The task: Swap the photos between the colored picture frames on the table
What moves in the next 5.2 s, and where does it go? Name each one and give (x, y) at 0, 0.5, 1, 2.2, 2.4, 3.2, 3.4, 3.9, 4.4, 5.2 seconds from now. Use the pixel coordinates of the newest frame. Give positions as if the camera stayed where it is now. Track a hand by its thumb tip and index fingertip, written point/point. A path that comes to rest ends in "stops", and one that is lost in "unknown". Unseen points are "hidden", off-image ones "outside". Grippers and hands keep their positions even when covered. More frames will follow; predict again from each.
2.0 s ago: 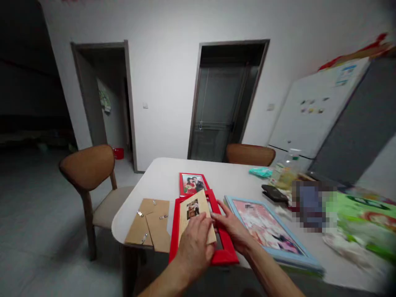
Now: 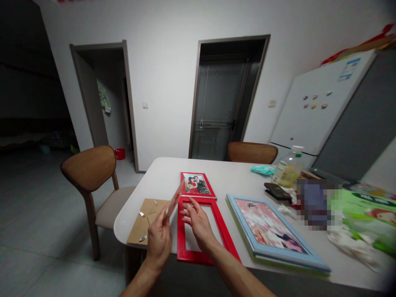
purple wedding photo: (175, 200) (208, 223) (204, 224) (203, 227) (203, 227) hidden hidden hidden hidden hidden
brown frame backing board: (148, 220) (148, 220) (148, 220) (150, 222) (155, 218) (200, 227) stops
left hand: (169, 219)/(172, 208) (187, 237)/(184, 219) (195, 257)/(198, 239) (142, 248)/(144, 227) (153, 242)/(154, 222) (198, 252)/(195, 238) (200, 266)/(194, 241) (200, 269)/(195, 242) (200, 268)/(195, 250) (198, 269)/(194, 251)
right hand: (187, 205)/(188, 198) (217, 215)/(207, 206) (216, 215)/(210, 213) (155, 245)/(157, 226) (169, 237)/(167, 215) (214, 246)/(208, 233) (214, 235)/(209, 229) (214, 224)/(212, 228) (208, 248)/(199, 246) (189, 220)/(186, 223)

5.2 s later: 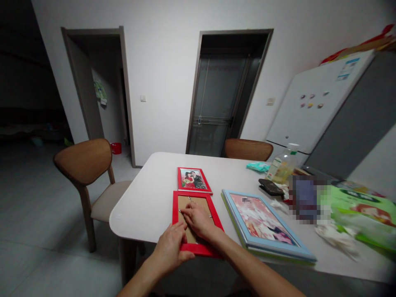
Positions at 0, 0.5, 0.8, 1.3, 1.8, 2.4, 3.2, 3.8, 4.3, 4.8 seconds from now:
red picture frame: (196, 221) (196, 223) (196, 222) (197, 223) (196, 215) (254, 204) (264, 216) stops
purple wedding photo: hidden hidden hidden hidden hidden (254, 204) (264, 215) stops
red picture frame: (194, 180) (194, 180) (194, 180) (194, 180) (194, 180) (194, 180) (195, 178) (194, 211) (190, 200) (174, 205)
photo of couple in red dress and dark suit: (194, 180) (194, 180) (194, 180) (194, 180) (194, 180) (194, 180) (195, 178) (194, 210) (187, 198) hidden
left hand: (193, 260)/(189, 242) (193, 260)/(190, 238) (192, 261)/(189, 242) (193, 261)/(188, 229) (200, 246)/(204, 227) (242, 221)/(229, 202) (202, 202)/(198, 188) (205, 252)/(200, 224) (200, 223)/(199, 204) (163, 220)/(155, 205)
right hand: (185, 213)/(182, 216) (182, 216)/(182, 222) (188, 204)/(187, 206) (190, 195)/(192, 199) (215, 202)/(211, 200) (269, 204)/(265, 195) (217, 206)/(211, 196) (211, 207)/(210, 199) (213, 203)/(210, 195) (186, 234)/(181, 223)

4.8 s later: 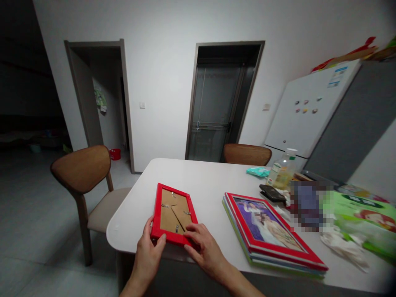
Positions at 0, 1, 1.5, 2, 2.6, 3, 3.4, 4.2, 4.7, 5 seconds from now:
red picture frame: (174, 214) (189, 224) (190, 226) (188, 224) (192, 227) (194, 229) (195, 230) (195, 228) (196, 229) (197, 225)
brown frame backing board: (175, 213) (185, 222) (188, 224) (185, 222) (187, 225) (189, 227) (190, 226) (147, 222) (147, 225) (143, 224)
left hand: (163, 231)/(155, 216) (175, 258)/(179, 244) (176, 259)/(178, 238) (175, 258)/(178, 235) (179, 262)/(182, 237) (180, 263)/(181, 239) (180, 263)/(182, 236) (139, 224)/(140, 216) (155, 227)/(156, 213) (207, 246)/(204, 221)
right hand: (187, 247)/(182, 235) (185, 242)/(181, 243) (203, 219)/(200, 220) (178, 218)/(176, 219) (188, 205)/(187, 206) (190, 215)/(190, 209) (197, 228)/(192, 220) (211, 225)/(210, 215) (213, 222)/(215, 207) (211, 215)/(213, 201)

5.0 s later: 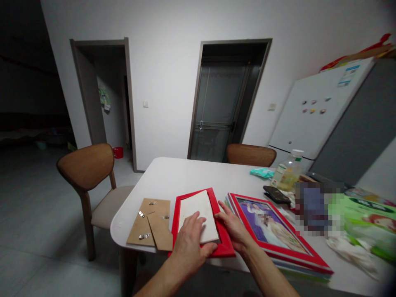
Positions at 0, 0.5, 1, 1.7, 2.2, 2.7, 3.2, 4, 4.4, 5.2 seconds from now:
photo of couple in red dress and dark suit: (197, 218) (168, 215) (173, 221) (173, 220) (180, 204) (207, 222) (201, 221) (200, 219) (201, 225) hidden
brown frame backing board: (152, 223) (152, 223) (152, 223) (152, 223) (152, 223) (152, 223) (152, 223) (152, 221) (155, 215) (201, 222)
left hand: (210, 245)/(207, 220) (159, 219)/(155, 206) (152, 235)/(154, 221) (169, 244)/(174, 225) (175, 216)/(175, 204) (194, 252)/(194, 230) (191, 259)/(197, 247) (148, 255)/(152, 231) (145, 241)/(148, 226) (191, 246)/(195, 240)
right hand: (214, 214)/(217, 201) (219, 220)/(218, 209) (218, 223)/(218, 215) (186, 220)/(185, 209) (190, 210)/(188, 205) unknown

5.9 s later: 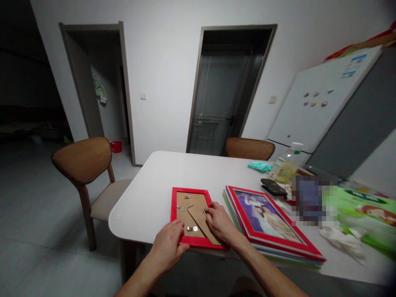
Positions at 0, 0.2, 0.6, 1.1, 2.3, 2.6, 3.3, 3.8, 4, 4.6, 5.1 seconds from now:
red picture frame: (269, 219) (269, 219) (269, 219) (269, 219) (269, 219) (269, 219) (269, 219) (269, 219) (269, 219) (269, 219) (278, 247)
red picture frame: (195, 216) (195, 216) (195, 216) (195, 218) (194, 217) (192, 218) (193, 220) (193, 220) (204, 202) (297, 210) (283, 214)
photo of couple in red dress and dark suit: hidden hidden hidden hidden hidden hidden hidden hidden hidden (313, 210) (291, 212)
brown frame backing board: (194, 215) (194, 215) (194, 215) (194, 217) (195, 215) (194, 216) (194, 221) (193, 218) (196, 197) hidden hidden
left hand: (187, 246)/(186, 225) (187, 246)/(186, 226) (187, 246)/(186, 227) (186, 248)/(185, 228) (185, 248)/(186, 226) (185, 248)/(187, 226) (185, 257)/(184, 232) (188, 253)/(196, 232) (195, 229)/(195, 216) (259, 226)/(245, 203) (252, 251)/(239, 217)
right hand: (207, 212)/(204, 215) (209, 213)/(204, 215) (209, 210)/(206, 212) (211, 214)/(207, 215) (181, 210)/(181, 215) (180, 213)/(180, 218) (188, 193)/(190, 190) (213, 196)/(210, 197) (210, 211)/(201, 210) (286, 206)/(274, 197) (294, 222)/(280, 218)

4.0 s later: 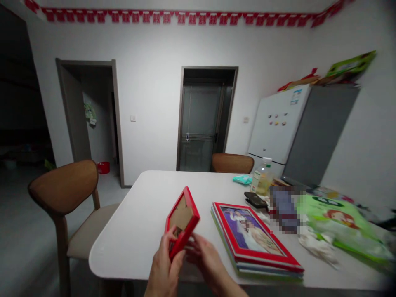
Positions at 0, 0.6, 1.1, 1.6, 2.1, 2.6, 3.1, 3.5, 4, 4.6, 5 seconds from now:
red picture frame: (251, 231) (251, 231) (261, 264) (191, 219) (187, 217) stops
red picture frame: (182, 223) (261, 223) (255, 228) (192, 197) (184, 202) (184, 202) (184, 202) (184, 202) (183, 199) (202, 261) (194, 275)
photo of couple in red dress and dark suit: hidden (270, 222) (258, 225) (193, 194) (183, 197) (183, 197) (183, 197) (183, 197) (182, 198) hidden hidden
brown frame backing board: (180, 219) hidden hidden hidden hidden hidden hidden hidden hidden (203, 259) (193, 272)
light blue picture frame: (261, 271) (261, 271) (263, 269) (191, 223) (187, 221) stops
green picture frame: (261, 277) (261, 277) (264, 275) (191, 227) (187, 225) stops
left hand: (180, 253)/(181, 239) (239, 243)/(226, 220) (239, 272)/(225, 236) (174, 227)/(171, 204) (167, 209)/(160, 193) (199, 190)/(180, 167) (168, 168)/(181, 190) (167, 180)/(178, 202) (179, 209)/(183, 218) outside/(221, 289) outside
right hand: (196, 232)/(188, 232) (261, 220)/(252, 212) (272, 235)/(262, 232) (203, 207)/(200, 206) (198, 194)/(202, 183) (194, 190)/(200, 167) (200, 173)/(197, 194) (191, 183)/(190, 204) (186, 219)/(183, 213) (230, 241)/(212, 232) (214, 252)/(203, 245)

